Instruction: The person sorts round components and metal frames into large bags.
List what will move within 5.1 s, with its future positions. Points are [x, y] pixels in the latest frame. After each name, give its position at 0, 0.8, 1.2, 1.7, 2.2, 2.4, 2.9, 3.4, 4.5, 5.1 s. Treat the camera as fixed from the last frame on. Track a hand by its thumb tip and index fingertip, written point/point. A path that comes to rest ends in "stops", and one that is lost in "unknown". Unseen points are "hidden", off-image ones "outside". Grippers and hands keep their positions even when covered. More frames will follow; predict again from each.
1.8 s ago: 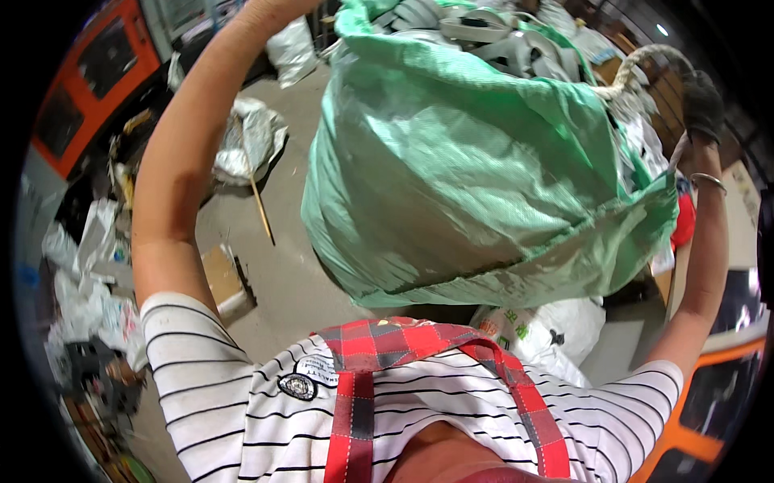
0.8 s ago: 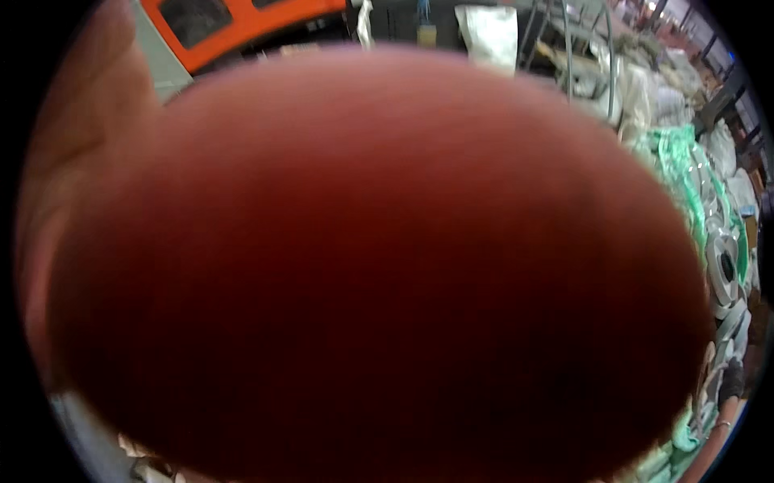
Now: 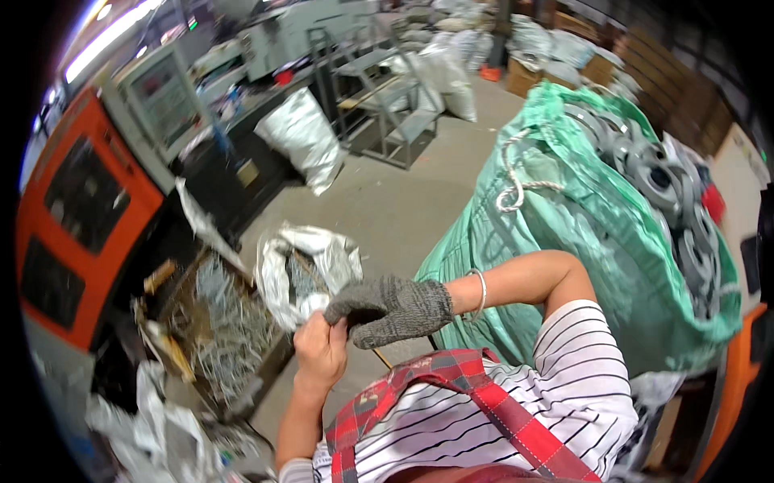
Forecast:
gray knit work glove: [389, 310] [378, 349] [459, 357] [526, 413] [588, 436] hidden hidden hidden hidden hidden
left hand: [343, 318]/[340, 320] [313, 352]/[293, 351] [465, 340]/[470, 335] [426, 318]/[424, 321] [436, 335]/[434, 338] [414, 341]/[409, 342] [345, 374]/[343, 377] [278, 408]/[279, 413] [278, 435]/[289, 441] [253, 449]/[251, 449]
right hand: [359, 342]/[333, 318] [551, 348]/[540, 316] [461, 365]/[461, 331] [526, 414]/[525, 413] [589, 438]/[583, 441] [630, 422]/[625, 421] [463, 369]/[467, 360] [375, 378]/[375, 369] [303, 364]/[311, 361] [303, 397]/[311, 393]

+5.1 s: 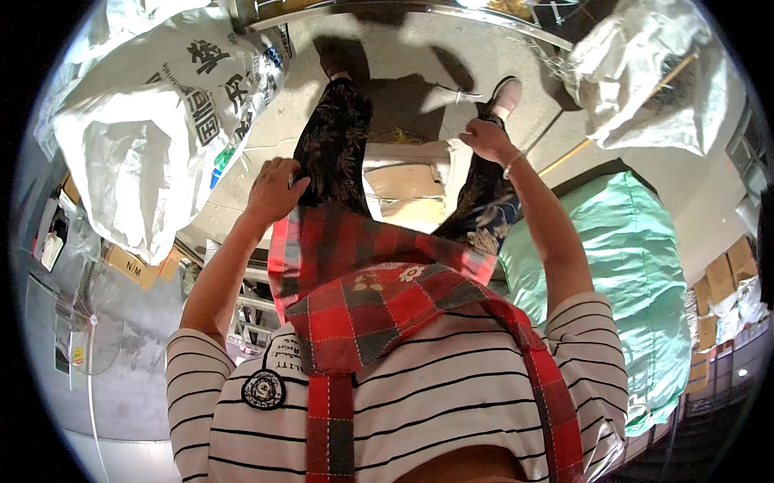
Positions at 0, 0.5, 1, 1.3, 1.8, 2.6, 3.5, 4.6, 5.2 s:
low white seat with cardboard top: [406, 188] [400, 185] [416, 146] hidden hidden hidden hidden hidden hidden
left hand: [307, 184]/[296, 168] [316, 150]/[312, 133] [299, 99]/[293, 90] [304, 79]/[293, 71] [312, 89]/[297, 70] outside outside outside outside
right hand: [459, 137]/[470, 132] [413, 180]/[408, 153] [436, 145]/[433, 135] [447, 108]/[445, 101] [467, 82]/[470, 63] outside outside outside outside

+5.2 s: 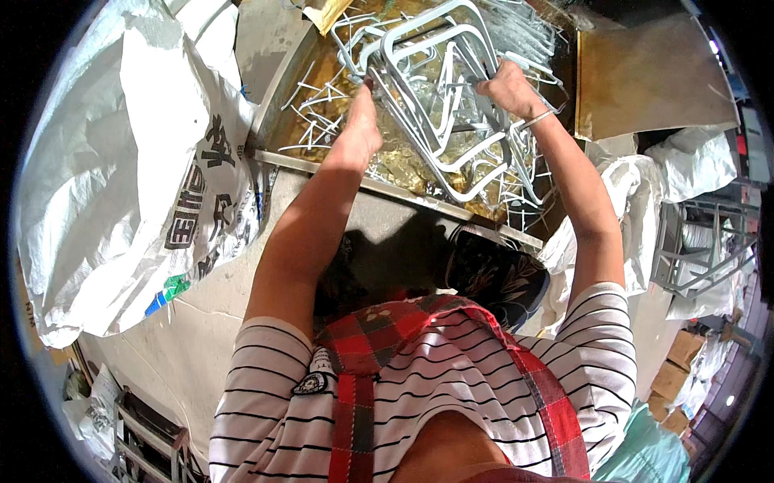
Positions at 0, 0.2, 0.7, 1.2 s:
bunch of gray rectangular frames: [438, 99] [450, 101] [413, 89] [431, 65]
left hand: [366, 79]/[387, 84] [370, 66]/[414, 80] [388, 65]/[386, 63] [397, 65]/[399, 58]
right hand: [479, 86]/[487, 80] [483, 89]/[493, 91] [459, 79]/[490, 66] [467, 105]/[462, 108]

